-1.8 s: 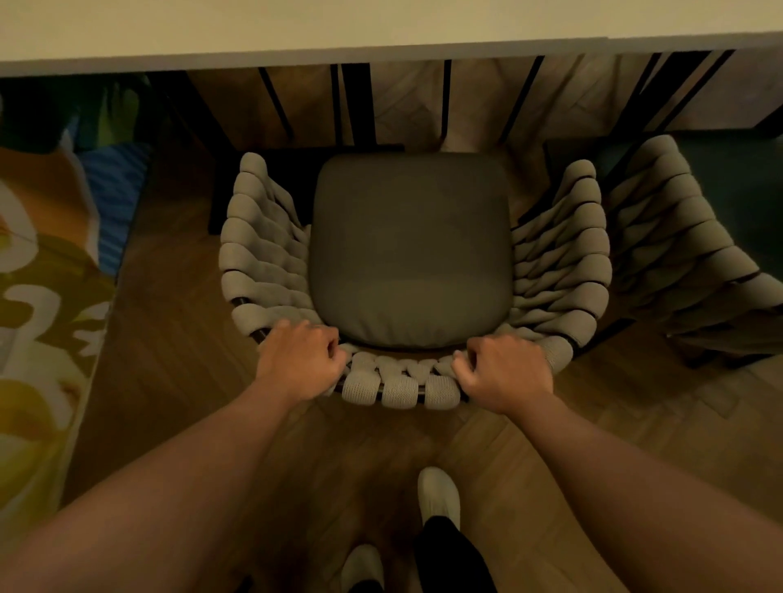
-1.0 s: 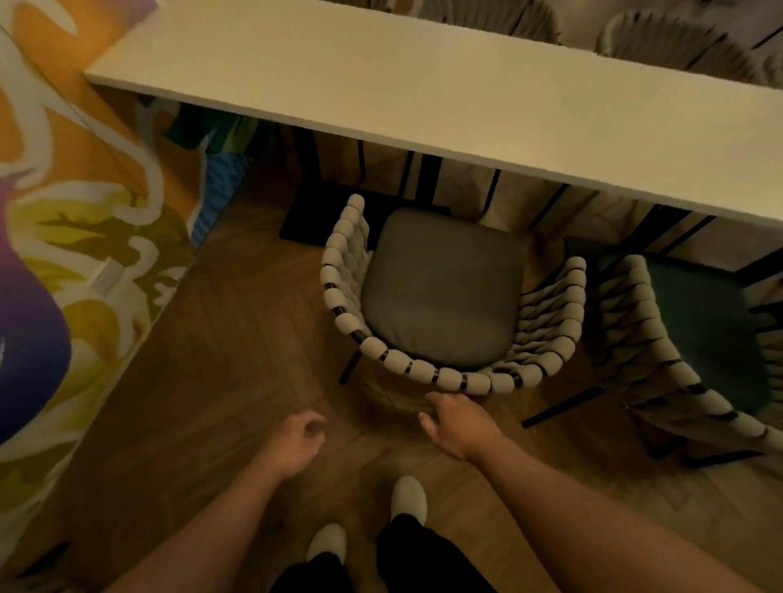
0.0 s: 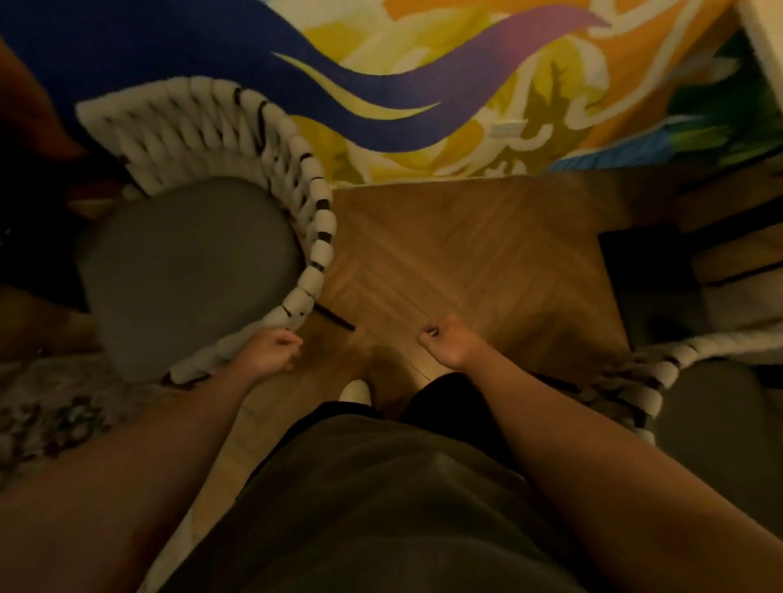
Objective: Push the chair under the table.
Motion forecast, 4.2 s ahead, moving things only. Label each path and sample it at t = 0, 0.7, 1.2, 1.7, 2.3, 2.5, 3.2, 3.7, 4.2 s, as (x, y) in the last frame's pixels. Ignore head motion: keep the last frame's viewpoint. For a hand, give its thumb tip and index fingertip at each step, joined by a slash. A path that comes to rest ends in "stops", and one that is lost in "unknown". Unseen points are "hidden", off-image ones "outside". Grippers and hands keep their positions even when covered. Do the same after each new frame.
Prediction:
woven chair with grey cushion: (206, 251) (206, 251) (210, 245) (230, 249) (289, 248) (316, 245) (368, 252) (390, 278) (404, 294)
left hand: (296, 349)/(303, 346) (296, 285)/(307, 302) (300, 282)/(298, 299) (301, 323)/(298, 333) (299, 365)/(290, 373) (305, 362)/(294, 366) (306, 356)/(296, 355) (273, 348)/(269, 343) (267, 317)/(264, 304)
right hand: (418, 333)/(419, 343) (313, 166)/(331, 169) (294, 176)/(305, 175) (323, 209)/(333, 211) (382, 272)/(395, 279) (402, 286)/(417, 295) (428, 328)/(444, 343) (396, 383)/(402, 399) (364, 399)/(362, 416)

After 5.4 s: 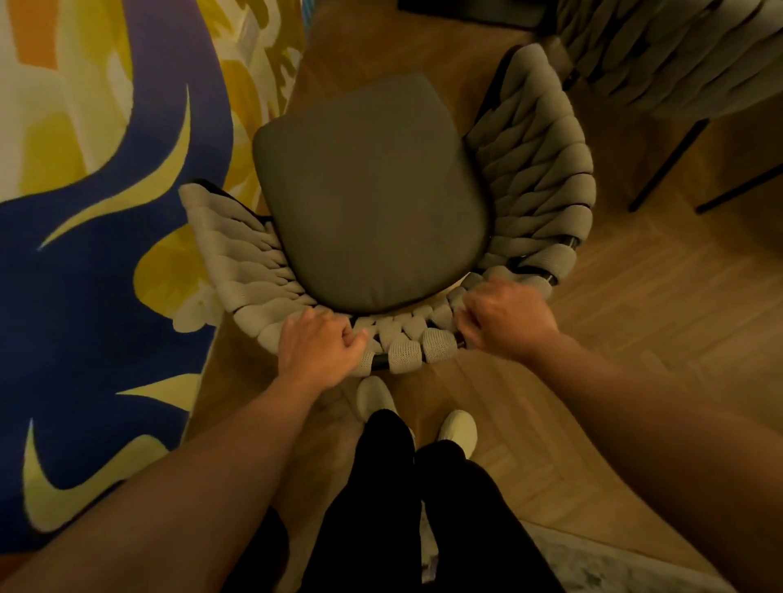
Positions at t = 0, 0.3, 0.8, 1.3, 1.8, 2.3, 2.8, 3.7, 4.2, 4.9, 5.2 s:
woven chair with grey cushion: (385, 214) (384, 208) (380, 135) (359, 34) outside outside outside outside outside outside outside
left hand: (364, 328)/(345, 347) (355, 329)/(339, 347) (322, 244)/(302, 248) (292, 134)/(271, 139) (293, 22)/(272, 27) outside outside outside outside outside outside
right hand: (460, 308)/(482, 321) (452, 297)/(478, 302) (430, 236)/(456, 252) (404, 130)/(426, 158) (400, 24)/(417, 48) outside outside outside outside outside outside

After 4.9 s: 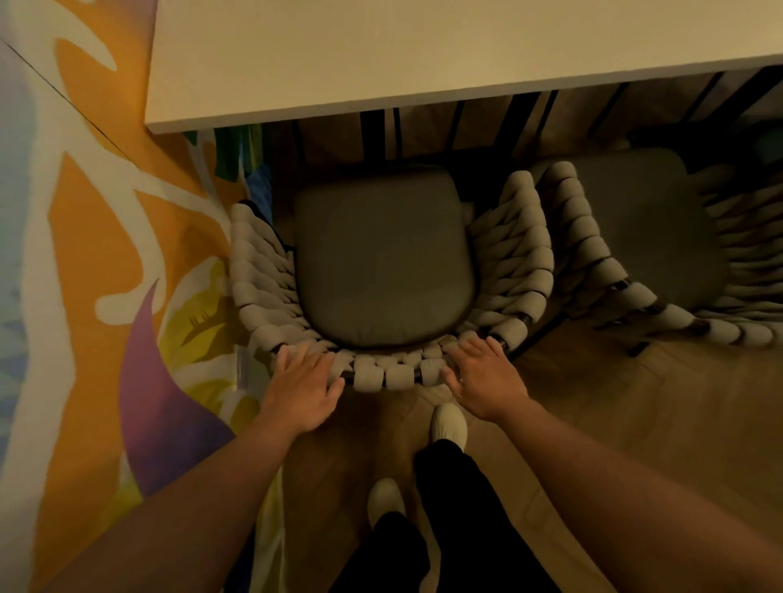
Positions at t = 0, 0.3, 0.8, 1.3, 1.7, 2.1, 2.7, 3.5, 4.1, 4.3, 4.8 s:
woven chair with grey cushion: (389, 275) (392, 282) (403, 271) (395, 263) (394, 253) (389, 246) (370, 219) (376, 209) stops
left hand: (341, 373)/(333, 355) (331, 397)/(320, 366) (318, 358)/(298, 360) (303, 337)/(285, 339) (294, 334)/(277, 318) (285, 322)/(263, 310) (281, 279)/(254, 274) (311, 268)/(268, 264) (309, 268)/(262, 261) (309, 263)/(260, 258) (316, 261)/(263, 257)
right hand: (442, 367)/(450, 365) (466, 389)/(465, 375) (500, 332)/(507, 339) (478, 330)/(490, 335) (486, 327)/(497, 309) (485, 317)/(490, 306) (457, 267)/(465, 254) (465, 246)/(473, 247) (457, 241)/(465, 241) (456, 239)/(465, 240) (449, 235)/(459, 245)

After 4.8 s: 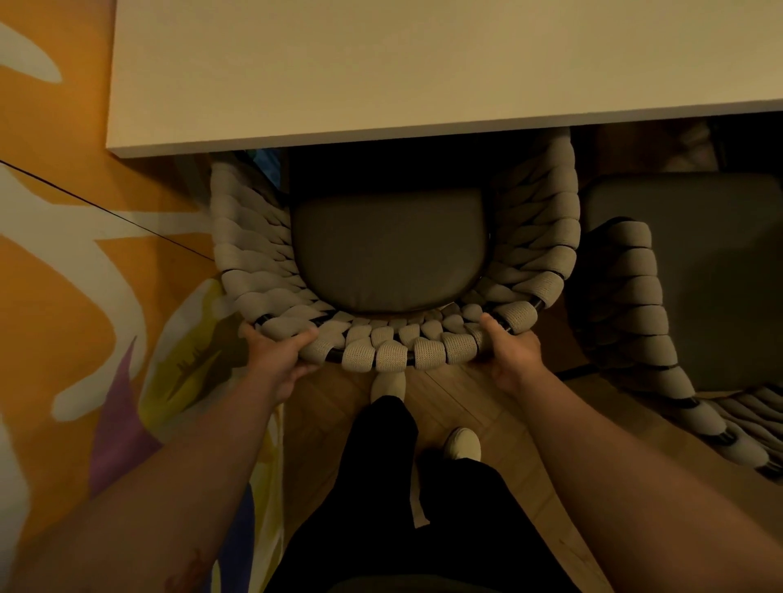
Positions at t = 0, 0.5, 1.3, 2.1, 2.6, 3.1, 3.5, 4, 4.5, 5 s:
left hand: (316, 335)/(256, 318) (304, 335)/(250, 313) (305, 345)/(246, 322) (422, 395)/(423, 378) (646, 533)/(633, 503) (748, 526)/(730, 503) (769, 447)/(754, 433) (766, 448)/(760, 437) (745, 426)/(694, 417) (708, 400)/(666, 386)
right hand: (479, 316)/(489, 320) (464, 328)/(479, 327) (472, 332)/(475, 334) (563, 458)/(568, 441) outside outside outside outside outside outside

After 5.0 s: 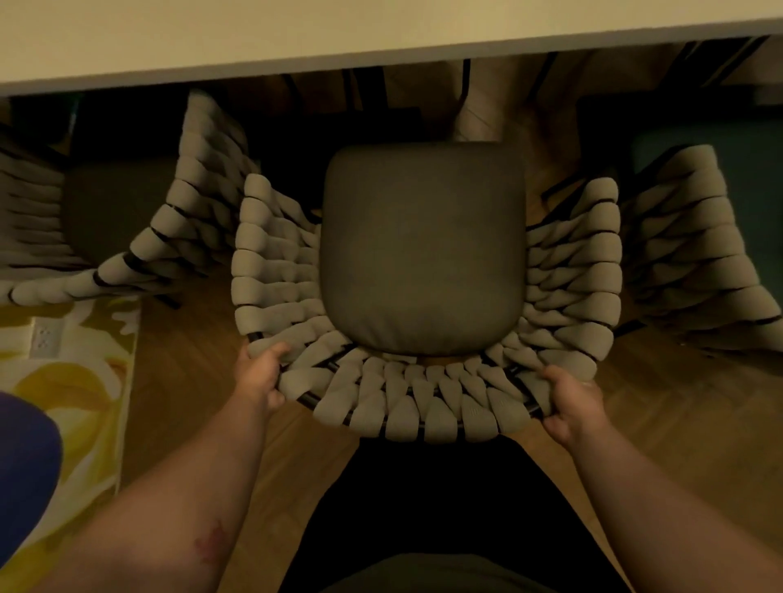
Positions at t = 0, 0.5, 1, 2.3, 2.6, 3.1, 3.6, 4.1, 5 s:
woven chair with grey cushion: (425, 279) (432, 272) (423, 221) (415, 197) (416, 200) (415, 200) (414, 201) (408, 190) (408, 190)
left hand: (290, 344)/(273, 332) (292, 342)/(272, 324) (296, 254)/(272, 247) (321, 227)/(310, 206) (350, 250)/(326, 278) (355, 253)/(328, 281) (348, 253)/(326, 280) (361, 285)/(363, 283) (630, 356)/(624, 358)
right hand: (535, 369)/(543, 357) (557, 357)/(571, 338) (538, 267)/(552, 258) (489, 260)/(499, 243) (464, 249)/(482, 273) (466, 251)/(482, 274) (459, 262)/(473, 281) (470, 297)/(470, 286) (753, 559)/(729, 541)

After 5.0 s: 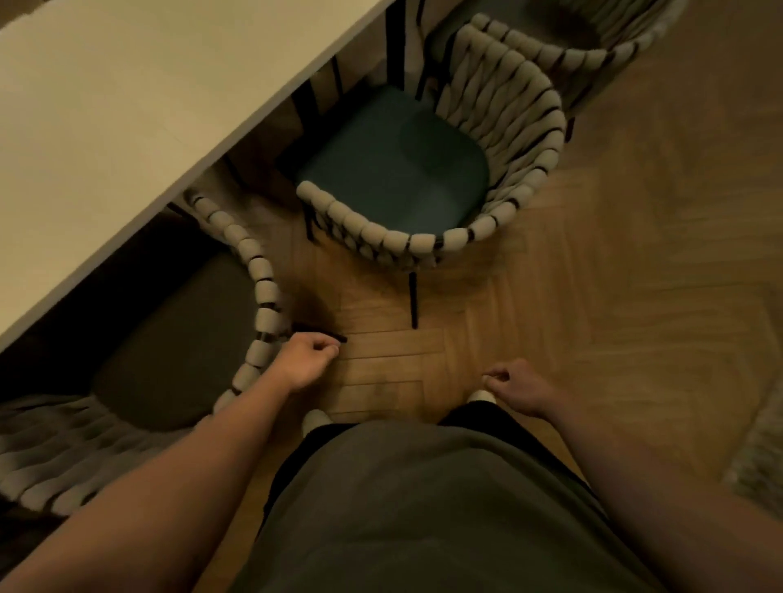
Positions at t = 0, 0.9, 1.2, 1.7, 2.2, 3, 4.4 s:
woven chair with dark green cushion: (416, 165) (416, 165) (416, 165) (416, 165) (419, 179) (422, 181) (380, 149)
left hand: (335, 346)/(342, 346) (448, 254)/(451, 257) (444, 223)/(446, 224) (470, 215)/(468, 219) (424, 226)/(406, 248) (412, 225)/(392, 233) (386, 166)/(364, 185)
right hand: (484, 381)/(481, 378) (608, 226)/(599, 234) (591, 172)/(587, 180) (595, 119)/(589, 131) (535, 112)/(540, 125) (535, 119)/(533, 118) (451, 103)/(459, 115)

